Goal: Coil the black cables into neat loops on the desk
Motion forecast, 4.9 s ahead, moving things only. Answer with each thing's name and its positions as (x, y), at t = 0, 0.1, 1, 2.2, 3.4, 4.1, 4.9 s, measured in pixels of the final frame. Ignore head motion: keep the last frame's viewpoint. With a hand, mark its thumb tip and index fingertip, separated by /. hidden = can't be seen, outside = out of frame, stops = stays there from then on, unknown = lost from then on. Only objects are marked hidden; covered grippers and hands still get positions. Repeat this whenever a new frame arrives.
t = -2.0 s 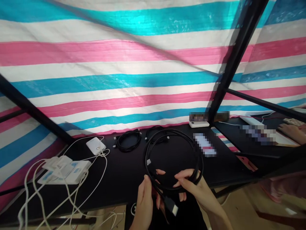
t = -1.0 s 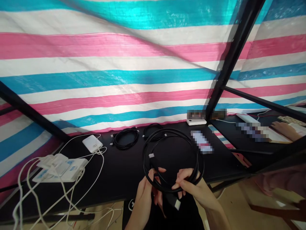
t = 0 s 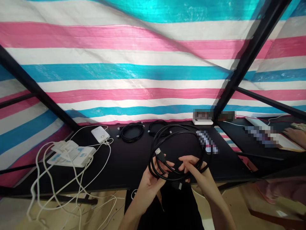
black cable with silver plugs: (178, 155) (179, 155) (168, 150) (162, 161) (157, 162) (152, 160) (160, 125)
left hand: (168, 175)/(166, 159) (168, 180)/(165, 157) (154, 162)/(157, 160) (151, 162)/(154, 158) (156, 184)/(159, 173) (153, 172)/(153, 171) (166, 133)/(165, 132)
right hand: (183, 161)/(177, 161) (185, 158)/(179, 159) (188, 159)/(195, 145) (171, 171)/(161, 175) (188, 158)/(185, 158) (188, 159)/(184, 158) (186, 160)/(183, 160)

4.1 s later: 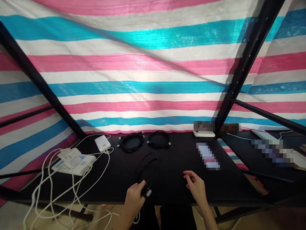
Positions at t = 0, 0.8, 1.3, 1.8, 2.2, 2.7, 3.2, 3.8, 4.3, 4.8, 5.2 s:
black cable with silver plugs: (148, 172) (160, 136) (158, 138) stops
left hand: (148, 186)/(148, 185) (165, 144)/(164, 144) (165, 150)/(163, 140) (147, 188)/(150, 189) (145, 178)/(148, 185) (141, 165)/(143, 166) (140, 151)/(139, 145) (141, 148)/(138, 144) (141, 148)/(138, 143) (139, 148)/(138, 142) (139, 145)/(138, 144)
right hand: (186, 174)/(183, 173) (185, 176)/(182, 176) (185, 175)/(182, 175) (185, 176)/(181, 177) (180, 169)/(177, 170) (183, 160)/(180, 161) (179, 148)/(181, 144) (176, 147)/(180, 142) (182, 147)/(180, 147) (181, 147)/(179, 148) (181, 152)/(178, 153)

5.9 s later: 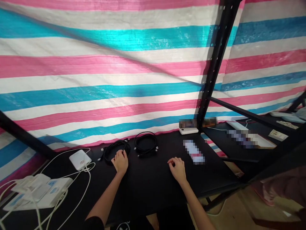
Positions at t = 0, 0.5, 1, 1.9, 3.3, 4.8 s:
black cable with silver plugs: (115, 152) (111, 149) (103, 149) (122, 176) (122, 189) hidden
left hand: (124, 152)/(123, 152) (93, 148)/(95, 147) (64, 136)/(68, 141) (128, 185)/(126, 184) (133, 202)/(135, 197) unknown

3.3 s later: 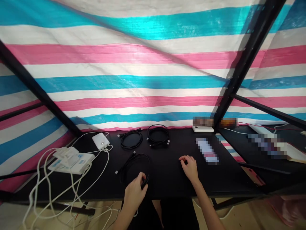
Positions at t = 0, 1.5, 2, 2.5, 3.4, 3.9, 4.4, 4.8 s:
black cable with silver plugs: (135, 171) hidden (187, 167) (161, 169) (153, 172) (158, 170) (162, 174) (161, 176)

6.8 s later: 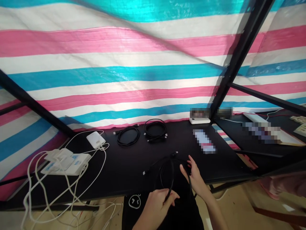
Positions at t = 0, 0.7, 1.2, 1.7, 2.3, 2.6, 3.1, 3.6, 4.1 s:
black cable with silver plugs: (170, 174) (167, 173) (161, 173) (158, 174) (164, 169) (167, 172) (166, 174) (166, 175) (160, 175)
left hand: (175, 192)/(181, 200) (154, 176)/(157, 182) (153, 177)/(155, 182) (157, 181)/(159, 184) (154, 179)/(156, 186) (144, 176)/(146, 180) (151, 180)/(149, 193) (155, 181)/(152, 195) (147, 179)/(146, 193)
right hand: (182, 167)/(188, 156) (191, 163)/(189, 159) (196, 163)/(194, 157) (161, 184)/(158, 178) (195, 162)/(190, 154) (210, 165)/(207, 152) (201, 169)/(201, 152) (226, 171)/(213, 157) (227, 174)/(209, 155)

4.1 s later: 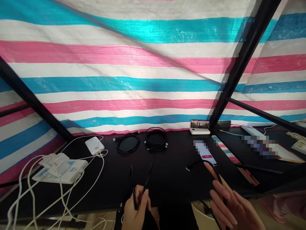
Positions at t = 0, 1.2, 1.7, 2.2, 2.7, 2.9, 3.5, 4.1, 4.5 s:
black cable with silver plugs: (163, 187) (155, 185) (160, 186) (163, 194) (158, 189) (160, 186) (154, 193) (159, 192) (146, 178)
left hand: (148, 191)/(146, 208) (146, 199)/(147, 217) unknown
right hand: (231, 188)/(212, 168) (185, 195)/(177, 175) (218, 185)/(204, 168) (223, 187)/(204, 164) (194, 212)/(185, 174) (208, 218)/(201, 173) (221, 181)/(216, 161) (201, 177)/(197, 159) (192, 176)/(183, 162)

